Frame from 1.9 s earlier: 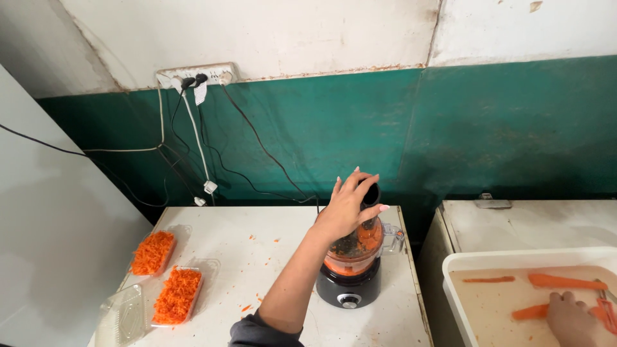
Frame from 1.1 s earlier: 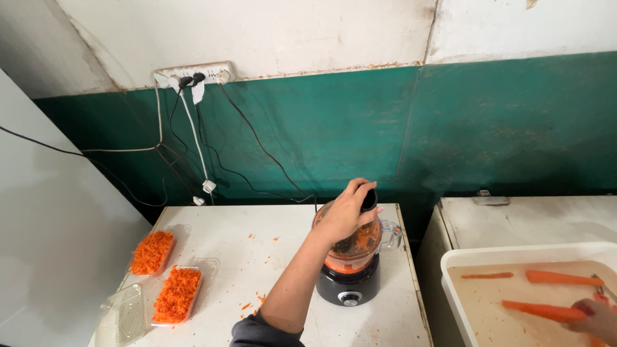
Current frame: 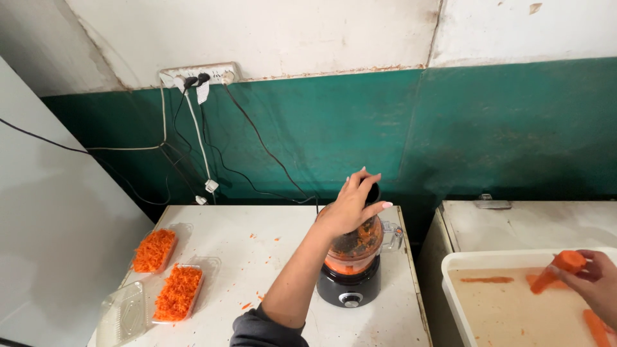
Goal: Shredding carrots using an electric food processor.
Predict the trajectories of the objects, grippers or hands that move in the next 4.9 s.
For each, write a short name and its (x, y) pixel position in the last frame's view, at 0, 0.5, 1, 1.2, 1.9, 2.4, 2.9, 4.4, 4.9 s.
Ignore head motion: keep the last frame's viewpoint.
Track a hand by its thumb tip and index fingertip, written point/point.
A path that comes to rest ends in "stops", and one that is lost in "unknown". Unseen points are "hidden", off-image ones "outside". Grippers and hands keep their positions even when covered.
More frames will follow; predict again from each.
black food pusher: (371, 198) (371, 194) (370, 191) (370, 190) (363, 185) (347, 185) (336, 182) (336, 176) (332, 175)
thick peeled carrot: (557, 270) (557, 279) (549, 276) (546, 268) (516, 219) (389, 176) (362, 206) stops
left hand: (387, 206)/(376, 175) (387, 201)/(376, 171) (386, 195)/(376, 168) (387, 196)/(375, 168) (376, 188)/(362, 160) (355, 179)/(339, 156) (335, 173)/(317, 155) (332, 166)/(312, 152) (325, 166)/(304, 153)
right hand: (555, 266)/(573, 254) (546, 275)/(574, 268) (540, 277)/(566, 265) (537, 278)/(561, 270) (522, 212)/(547, 209) (393, 174)/(409, 150) (360, 208)/(368, 179) (360, 206)/(363, 186) (366, 199)/(365, 188)

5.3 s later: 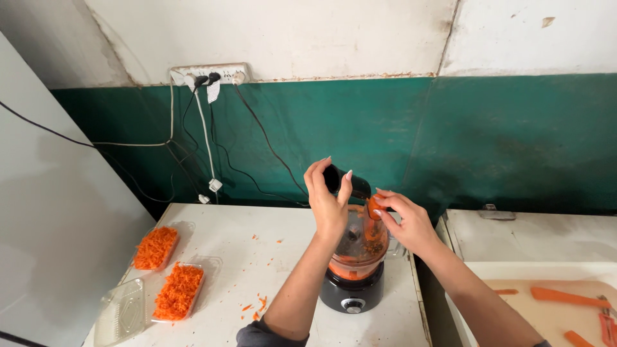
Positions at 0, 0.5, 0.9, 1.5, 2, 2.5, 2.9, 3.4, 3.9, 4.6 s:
black food pusher: (349, 184) (349, 184) (350, 183) (351, 181) (372, 190) (383, 191) (382, 199) (397, 208) stops
thick peeled carrot: (374, 216) (375, 216) (376, 215) (382, 205) (467, 204) (529, 251) (502, 253) (518, 263) (539, 290) (564, 295)
left hand: (348, 174)/(328, 160) (348, 174)/(328, 160) (349, 174)/(328, 160) (349, 172)/(328, 158) (382, 183)/(363, 158) (399, 191)/(386, 163) (399, 204)/(388, 176) (499, 265)/(486, 252) (540, 296)/(538, 287) (560, 297)/(559, 294)
right hand: (379, 212)/(381, 200) (376, 218)/(380, 202) (376, 212)/(380, 199) (384, 200)/(392, 183) (499, 205)/(505, 199) (560, 269)/(553, 265) (524, 275)/(512, 270) (518, 288)/(525, 285) outside outside

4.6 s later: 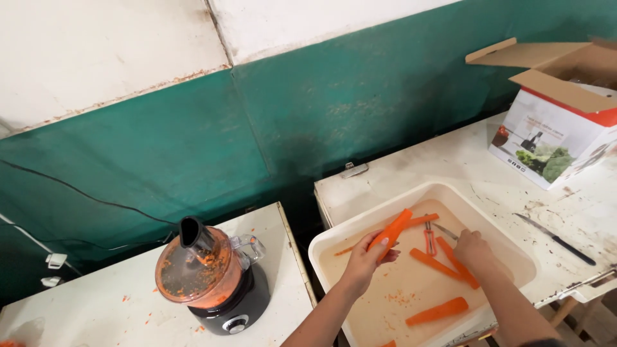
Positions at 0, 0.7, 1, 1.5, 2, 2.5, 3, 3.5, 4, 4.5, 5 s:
black food pusher: (194, 235) (194, 235) (194, 235) (194, 235) (194, 235) (194, 235) (194, 235) (194, 235) (194, 235) (197, 237) (160, 230)
thick peeled carrot: (389, 233) (388, 238) (385, 241) (388, 239) (377, 247) (380, 244) (360, 222) (383, 245) (432, 268) (433, 255) (292, 235)
short carrot wedge: hidden hidden hidden hidden hidden hidden (338, 231) (363, 256) stops
red-handled knife: (451, 235) (395, 231) (389, 232) (381, 231) (392, 280) (392, 262) (399, 236) (406, 251) (421, 264) stops
left hand: (385, 239)/(389, 232) (394, 239)/(393, 245) (391, 241)/(390, 244) (371, 226)/(398, 236) (371, 223)/(383, 235) (379, 216)/(385, 230) (369, 210)/(372, 221) (395, 249)/(391, 248) (383, 310)/(370, 305) (218, 243)/(205, 235) (184, 234)/(177, 232)
right hand: (460, 240)/(464, 238) (383, 269)/(404, 247) (381, 266)/(394, 248) (380, 258)/(387, 256) (379, 254)/(390, 270) (380, 262)/(389, 278) (391, 229)/(393, 244) (400, 274)/(407, 249) (437, 262)/(440, 249) (440, 252)/(444, 240) (340, 210)/(345, 195)

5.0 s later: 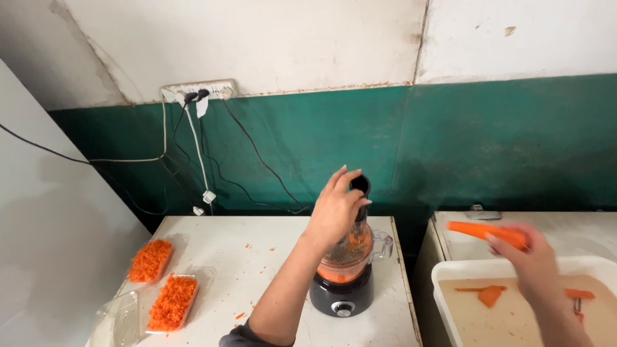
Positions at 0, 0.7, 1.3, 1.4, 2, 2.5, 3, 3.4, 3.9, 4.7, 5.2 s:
black food pusher: (360, 192) (341, 180) (350, 184) (351, 184) (357, 191) (358, 194) (357, 198) (356, 199) (355, 200) (355, 204) (355, 207)
thick peeled carrot: (488, 233) (361, 207) (358, 228) (358, 228) (358, 228) (358, 228) (358, 228) (358, 228) (358, 228) hidden hidden
short carrot wedge: (491, 295) (491, 295) (491, 295) (491, 295) (491, 295) (491, 295) (488, 298) (484, 298) (485, 305) (518, 320) (513, 312)
left hand: (366, 203)/(359, 200) (341, 184)/(338, 180) (351, 188)/(347, 183) (352, 189)/(348, 184) (363, 194)/(354, 192) (362, 196)/(353, 192) (360, 205)/(352, 196) (359, 208)/(353, 202) (358, 210)/(352, 204) (359, 216)/(353, 210) (356, 222)/(353, 216)
right hand: (494, 239)/(501, 228) (360, 214)/(364, 197) (391, 223)/(396, 200) (404, 225)/(409, 204) (506, 273)/(517, 268) (497, 302)/(509, 280) (486, 311)/(493, 289) (488, 301)/(482, 288) (492, 307)/(485, 298) (512, 332)/(530, 312) (508, 323)/(524, 305)

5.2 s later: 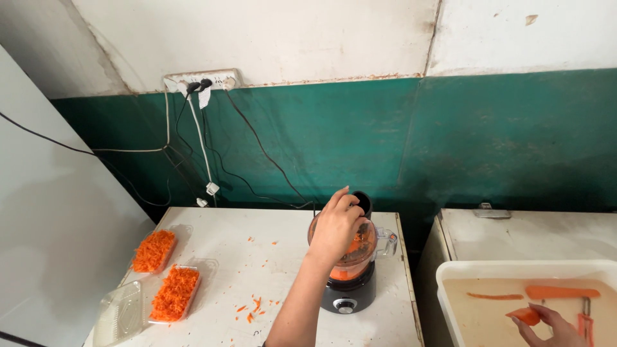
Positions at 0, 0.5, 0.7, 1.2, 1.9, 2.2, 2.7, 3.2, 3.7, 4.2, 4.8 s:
black food pusher: (362, 206) (361, 204) (361, 208) (359, 211) (360, 210) (360, 209) (360, 202) (358, 192) (349, 190) (349, 188) (357, 200)
short carrot wedge: (524, 315) (523, 310) (524, 312) (522, 316) (522, 316) (522, 315) (518, 316) (418, 212) (373, 200) (354, 227) hidden
left hand: (362, 221)/(359, 214) (363, 218)/(358, 213) (367, 220)/(361, 210) (363, 206)/(359, 187) (368, 221)/(359, 197) (369, 220)/(358, 203) (370, 212)/(362, 212) (367, 201)/(357, 200) (354, 195)/(346, 195) (355, 191)/(345, 190) (366, 213)/(355, 214)
right hand: (517, 324)/(534, 306) (515, 318)/(535, 302) (514, 318)/(534, 303) (513, 323)/(531, 308) (513, 323)/(530, 308) (511, 323)/(530, 308) (514, 327)/(531, 308) (425, 224)/(429, 201) (379, 207)/(378, 184) (390, 222)/(390, 199) (494, 244)/(495, 232)

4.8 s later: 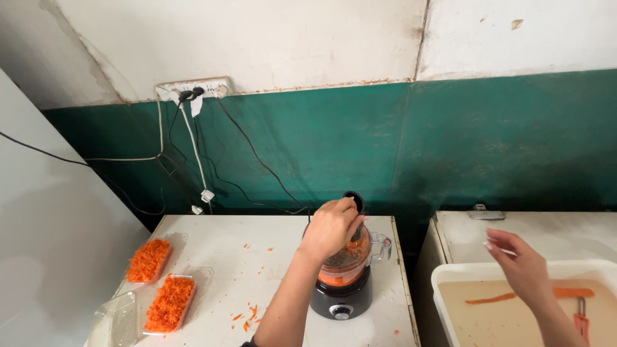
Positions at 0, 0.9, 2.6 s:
long peeled carrot: (569, 293) (556, 296) (578, 282)
right hand: (490, 247)/(491, 234) (546, 305)/(552, 292) (570, 280)/(581, 276)

